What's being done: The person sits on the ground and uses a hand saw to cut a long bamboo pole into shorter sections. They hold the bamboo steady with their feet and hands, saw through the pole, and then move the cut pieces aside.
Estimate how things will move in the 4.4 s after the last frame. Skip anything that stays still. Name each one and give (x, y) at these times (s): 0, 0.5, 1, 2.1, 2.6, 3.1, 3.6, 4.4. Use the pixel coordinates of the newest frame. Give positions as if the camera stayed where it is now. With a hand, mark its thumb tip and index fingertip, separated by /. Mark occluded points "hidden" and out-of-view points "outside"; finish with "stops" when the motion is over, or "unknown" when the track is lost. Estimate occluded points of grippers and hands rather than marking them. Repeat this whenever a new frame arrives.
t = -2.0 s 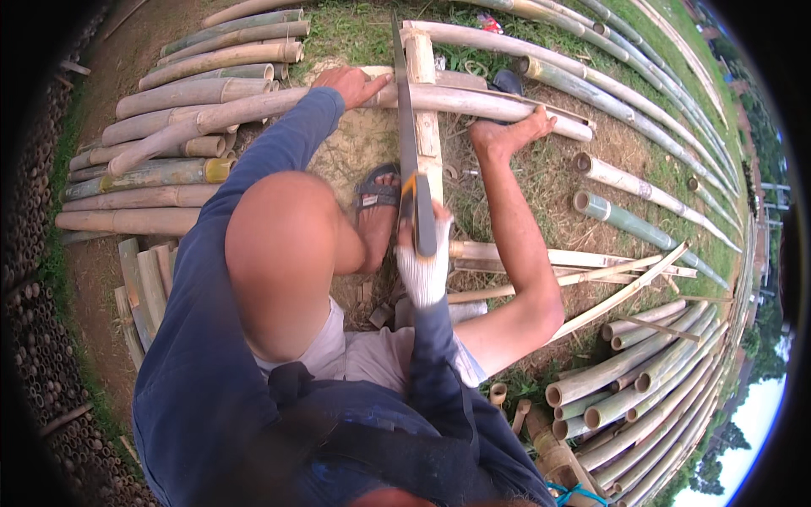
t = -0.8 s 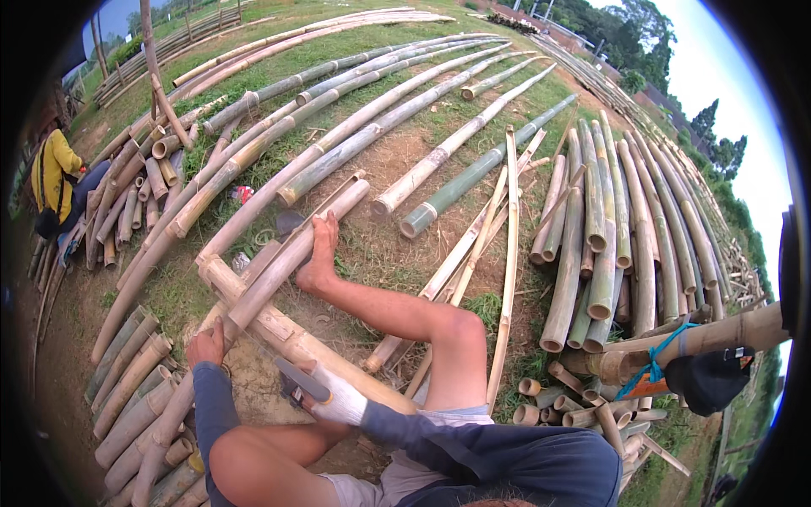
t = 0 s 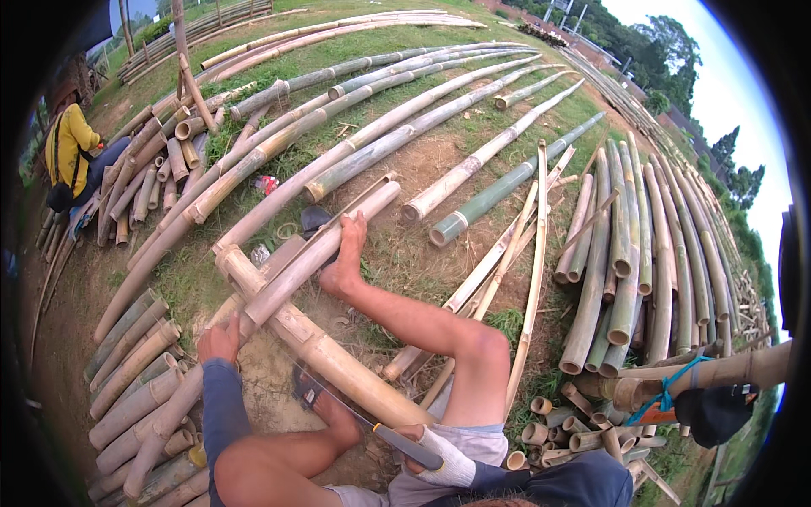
hand saw with grey and yellow handle: (342, 402) (321, 387) (280, 347) (275, 339) (291, 355) (291, 353) (277, 345) (272, 341)
left hand: (236, 315)/(228, 325) (237, 312)/(230, 325) (238, 314)/(233, 329) (237, 315)/(229, 331) (237, 315)/(229, 331) (234, 296)/(238, 307) (260, 331)/(235, 318) (256, 341)/(235, 321)
right hand: (405, 461)/(395, 433) (384, 439)/(372, 415) (323, 394)/(317, 369) (309, 374)/(303, 351) (347, 389)/(332, 363) (331, 392)/(325, 368) (320, 395)/(320, 364) (317, 375)/(309, 352)

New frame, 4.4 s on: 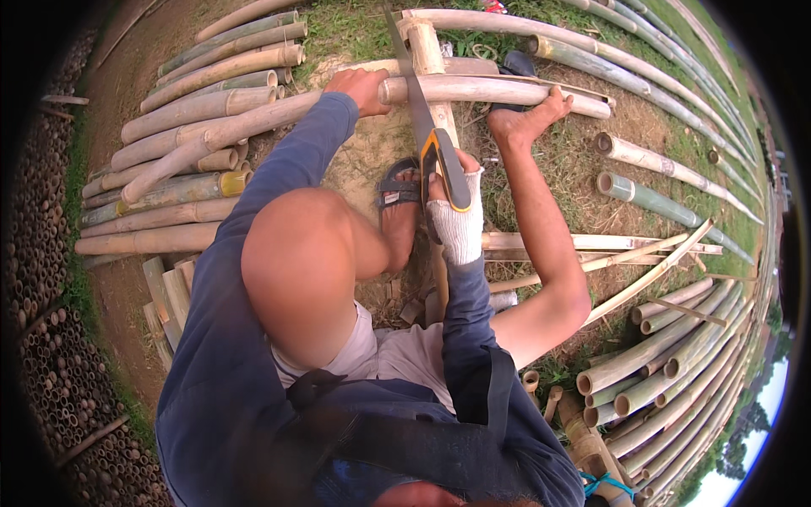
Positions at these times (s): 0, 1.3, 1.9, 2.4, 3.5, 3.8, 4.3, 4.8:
hand saw with grey and yellow handle: (422, 120) (415, 95) (413, 79) (430, 174) (436, 198) (414, 97) (440, 199) (430, 187)
right hand: (435, 185)/(449, 160) (423, 164)/(433, 140) (424, 140)/(436, 115) (443, 252)/(459, 226) (443, 289)/(461, 266) (417, 171)/(433, 145) (447, 298)/(462, 273) (445, 277)/(458, 251)

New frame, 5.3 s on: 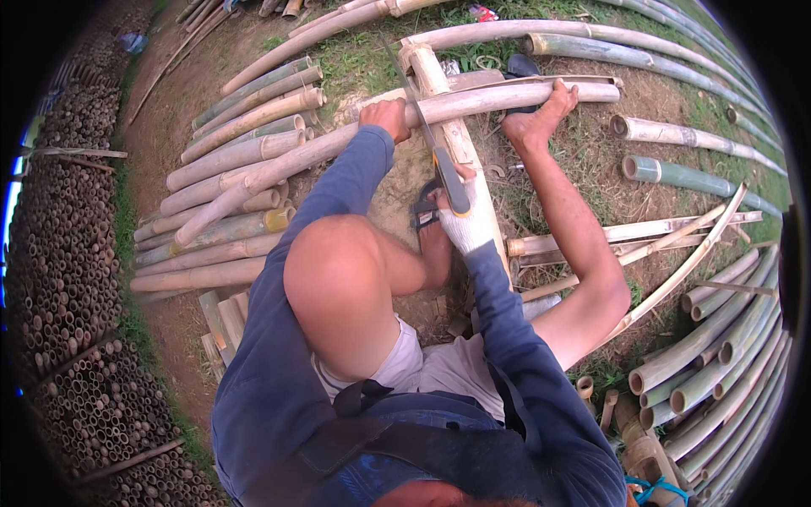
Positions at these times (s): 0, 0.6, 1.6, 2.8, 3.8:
hand saw with grey and yellow handle: (427, 133) (428, 144) (441, 179) (450, 195) (410, 143)
long pale bamboo pole: (374, 125) (376, 127) (381, 122) (393, 116) (273, 175)
left hand: (404, 131)/(396, 112) (404, 137)/(397, 117) (404, 133)/(396, 113) (403, 132)/(397, 113) (375, 145)/(370, 121)
right hand: (445, 195)/(452, 168) (448, 213)/(455, 184) (457, 242)/(467, 210) (459, 277)/(467, 244) (416, 206)/(428, 177)

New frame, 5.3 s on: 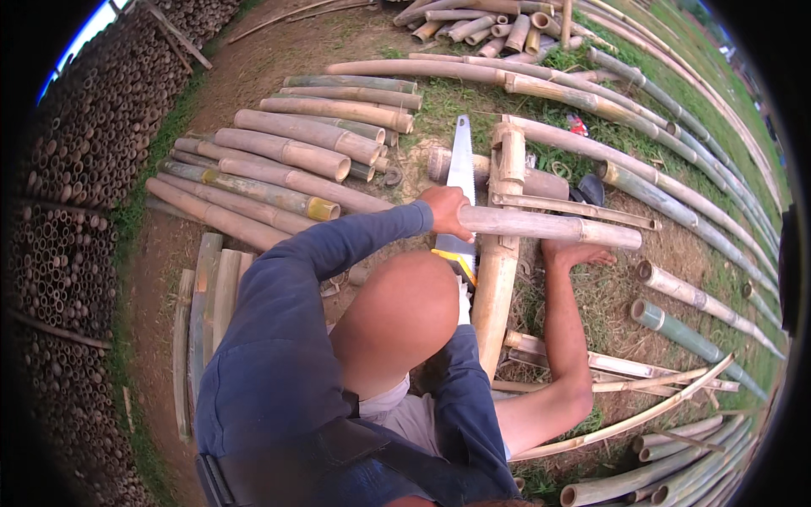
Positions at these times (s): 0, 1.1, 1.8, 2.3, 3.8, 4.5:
hand saw with grey and yellow handle: (460, 184) (461, 206) (465, 234) (662, 377) (621, 408) (621, 408)
long pale bamboo pole: (308, 185) (308, 185) (326, 191) (374, 186) (517, 206) (547, 208)
short pale bamboo section: (545, 226) (323, 110) stops
left hand: (467, 240)/(458, 209) (360, 102)/(339, 129) (348, 220)/(356, 186) (384, 207)/(396, 178) (502, 233)/(514, 194) (568, 231)/(575, 200)
right hand: (434, 293)/(447, 274) (605, 238)/(607, 257) (451, 294)/(465, 272) (607, 418)/(622, 416) (516, 261)/(536, 236) (501, 291)/(518, 269)

